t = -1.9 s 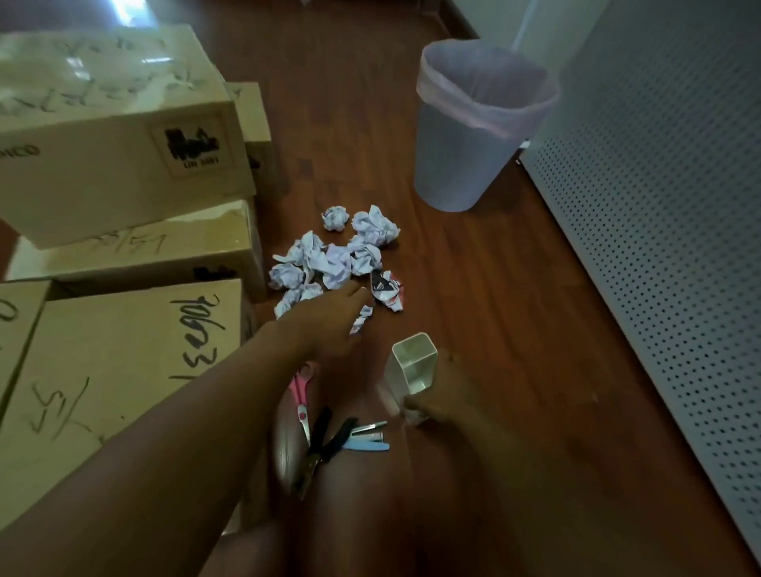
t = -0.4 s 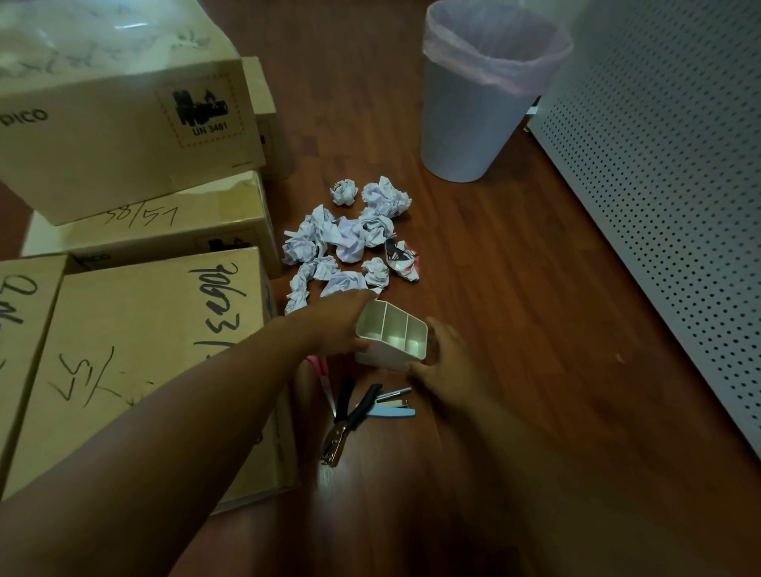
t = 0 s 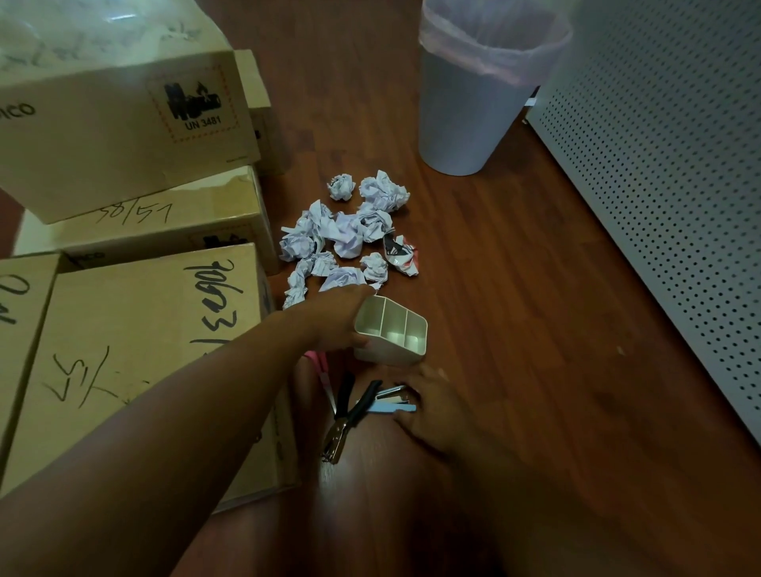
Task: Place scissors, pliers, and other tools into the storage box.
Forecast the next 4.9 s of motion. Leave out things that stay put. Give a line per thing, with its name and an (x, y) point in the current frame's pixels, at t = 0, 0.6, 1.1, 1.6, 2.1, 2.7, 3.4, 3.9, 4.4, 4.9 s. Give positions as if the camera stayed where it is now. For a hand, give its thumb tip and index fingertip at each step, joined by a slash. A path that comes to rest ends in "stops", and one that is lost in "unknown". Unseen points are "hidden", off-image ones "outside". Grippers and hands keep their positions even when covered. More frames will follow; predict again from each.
light blue stapler: (391, 401) (441, 387) (434, 325) (415, 341) stops
black-handled punch pliers: (345, 420) (345, 420) (345, 420) (345, 420) (345, 420) (392, 432) (432, 411) (444, 387) (457, 353) (448, 309)
pink-handled scissors: (322, 372) (322, 372) (322, 372) (322, 372) (322, 372) (342, 403) (357, 373) (366, 372) (358, 369) (345, 319)
left hand: (372, 341)/(377, 290) (371, 343)/(374, 289) (366, 346)/(370, 293) (369, 351)/(363, 299) (329, 399)/(333, 366) (329, 370)/(329, 335) (335, 365)/(334, 338) (330, 385)/(345, 340) (343, 385)/(343, 351) (341, 323)/(342, 286)
right hand: (394, 411)/(392, 377) (435, 401)/(444, 384) (425, 336)/(437, 311) (422, 340)/(422, 327) (410, 398)/(403, 373) (422, 441)/(402, 391) (431, 425)/(444, 383) (439, 404)/(454, 362) (453, 343)/(469, 319) (439, 311)/(460, 282)

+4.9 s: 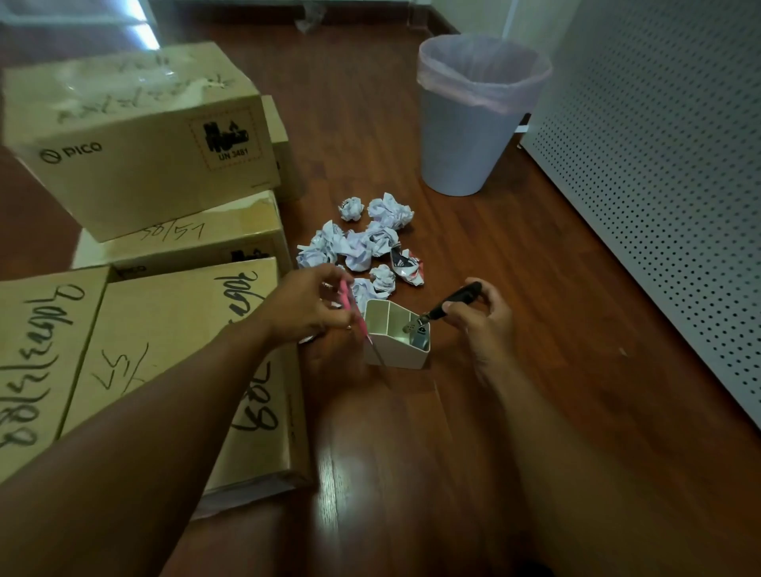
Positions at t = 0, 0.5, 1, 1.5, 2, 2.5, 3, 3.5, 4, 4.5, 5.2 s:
white three-compartment storage box: (396, 335) (396, 335) (393, 336) (393, 336) (395, 336) (395, 337) (394, 337) (393, 338) (392, 344) (398, 348) (399, 350)
black-handled punch pliers: (448, 303) (413, 313) (404, 320) stops
pink-handled scissors: (357, 314) (365, 271) (355, 255) (364, 296) (377, 298) stops
orange correction tape: (337, 316) (337, 316) (337, 316) (337, 316) hidden hidden hidden (348, 280) (408, 300) (421, 313) (422, 317)
left hand: (353, 318)/(353, 285) (366, 284)/(365, 237) (366, 257)/(359, 214) (370, 314)/(375, 264) (352, 297)/(358, 282) (340, 329)/(348, 305) (355, 312)/(352, 312) (359, 285)/(357, 276) (405, 291)/(423, 285) (424, 313)/(435, 294) (434, 315)/(438, 301)
right hand: (441, 307)/(460, 282) (412, 339)/(420, 286) (396, 344)/(409, 294) (396, 345)/(410, 294) (404, 341)/(417, 293) (412, 353)/(425, 310) (412, 353)/(422, 312) (408, 356)/(421, 315) (407, 359)/(417, 318) (410, 362)/(417, 321) (411, 358)/(426, 316)

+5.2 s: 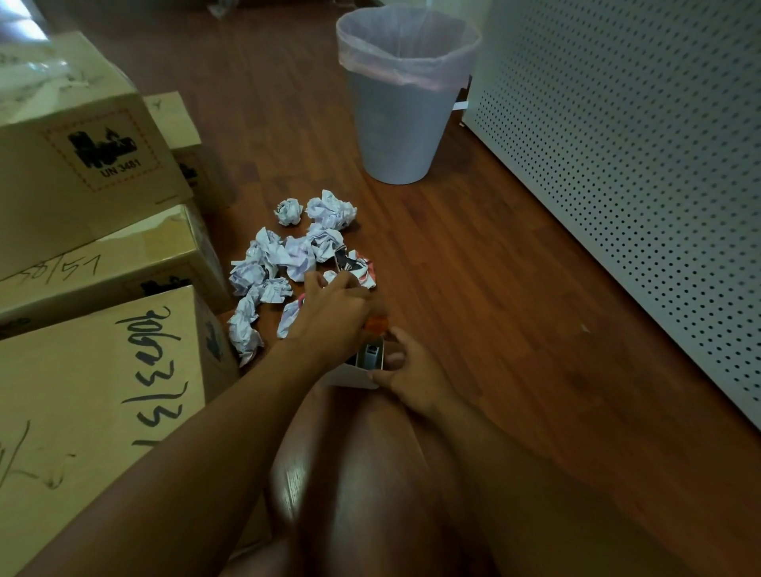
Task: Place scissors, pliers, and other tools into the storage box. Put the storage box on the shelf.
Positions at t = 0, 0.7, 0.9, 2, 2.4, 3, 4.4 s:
white three-compartment storage box: (354, 366) (346, 358) (340, 353) (332, 282) (533, 5) hidden hidden
orange correction tape: (376, 325) (364, 337) stops
left hand: (383, 327)/(387, 309) (355, 333)/(325, 270) (323, 370)/(283, 311) (351, 330)/(325, 266) (540, 85)/outside unknown
right hand: (367, 376)/(379, 325) (368, 377)/(376, 329) (362, 377)/(370, 326) (370, 302)/(351, 260) (607, 31)/outside unknown

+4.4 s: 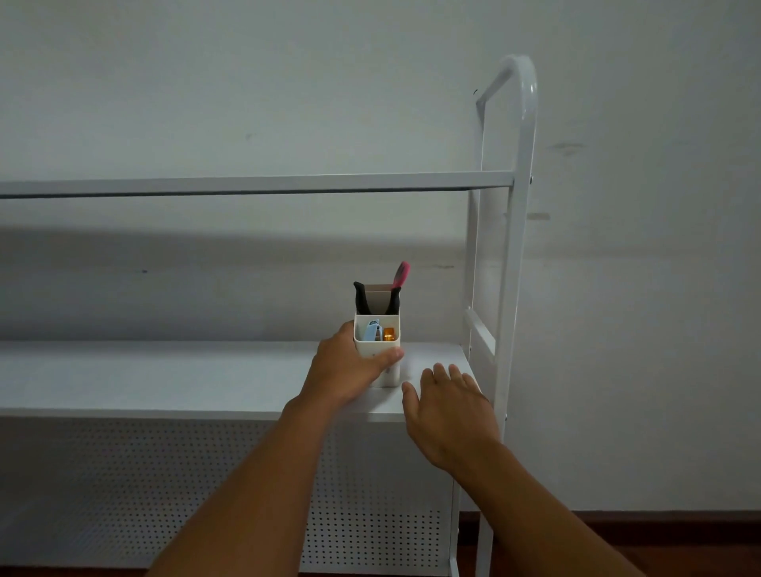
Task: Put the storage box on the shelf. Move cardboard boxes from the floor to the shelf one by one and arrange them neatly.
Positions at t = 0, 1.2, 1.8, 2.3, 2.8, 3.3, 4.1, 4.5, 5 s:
left hand: (399, 347)/(368, 322) outside unknown
right hand: (407, 385)/(424, 374) outside unknown

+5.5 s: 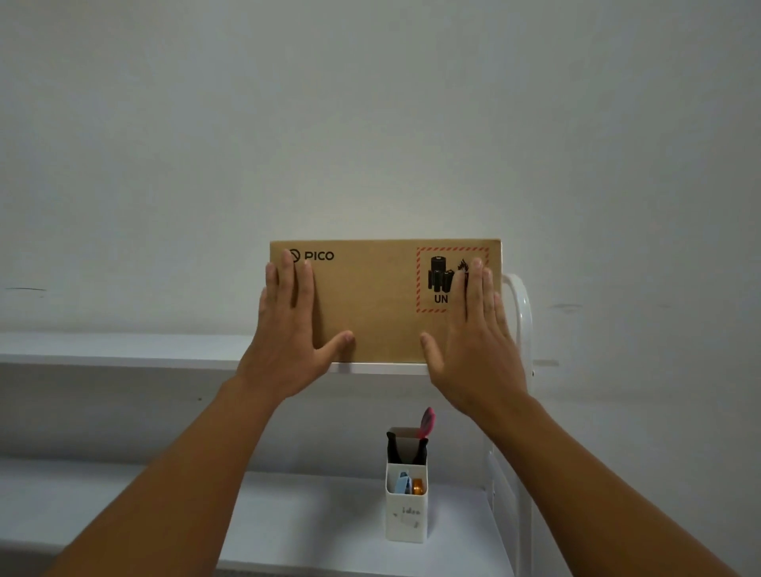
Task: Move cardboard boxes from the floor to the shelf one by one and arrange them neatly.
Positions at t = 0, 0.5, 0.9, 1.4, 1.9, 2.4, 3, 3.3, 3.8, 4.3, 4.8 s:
PICO cardboard box with scribbled /57 mark: (385, 302) (390, 304) (322, 305) stops
left hand: (356, 333)/(303, 259) (315, 339)/(294, 282) outside unknown
right hand: (422, 333)/(466, 268) (402, 339)/(415, 300) (105, 481)/(108, 486) unknown

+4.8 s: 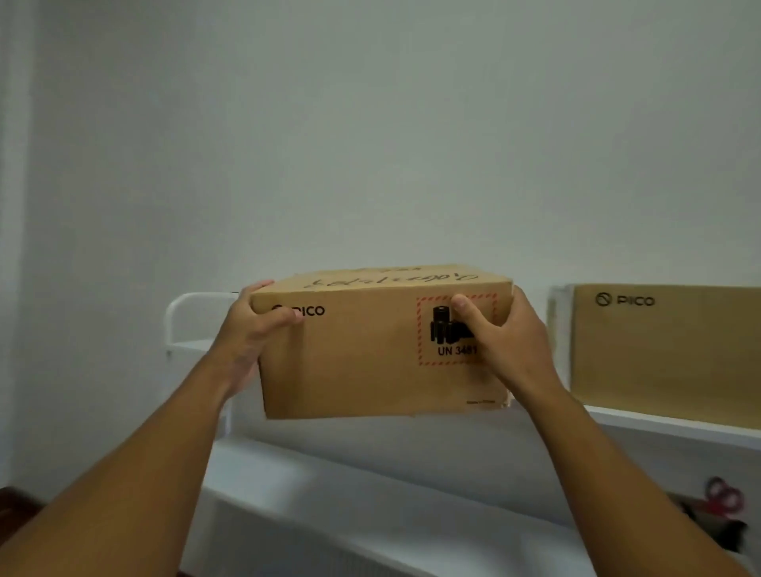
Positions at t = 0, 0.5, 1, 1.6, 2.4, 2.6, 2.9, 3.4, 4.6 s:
PICO cardboard box marked 48/57: (383, 345) (442, 338) (459, 336) (463, 341) stops
left hand: (304, 318)/(285, 282) (400, 345)/(355, 280) (430, 359)/(385, 289) (327, 395)/(316, 377) unknown
right hand: (457, 294)/(480, 283) (467, 352)/(497, 291) (461, 350)/(491, 287) (405, 371)/(418, 340) unknown

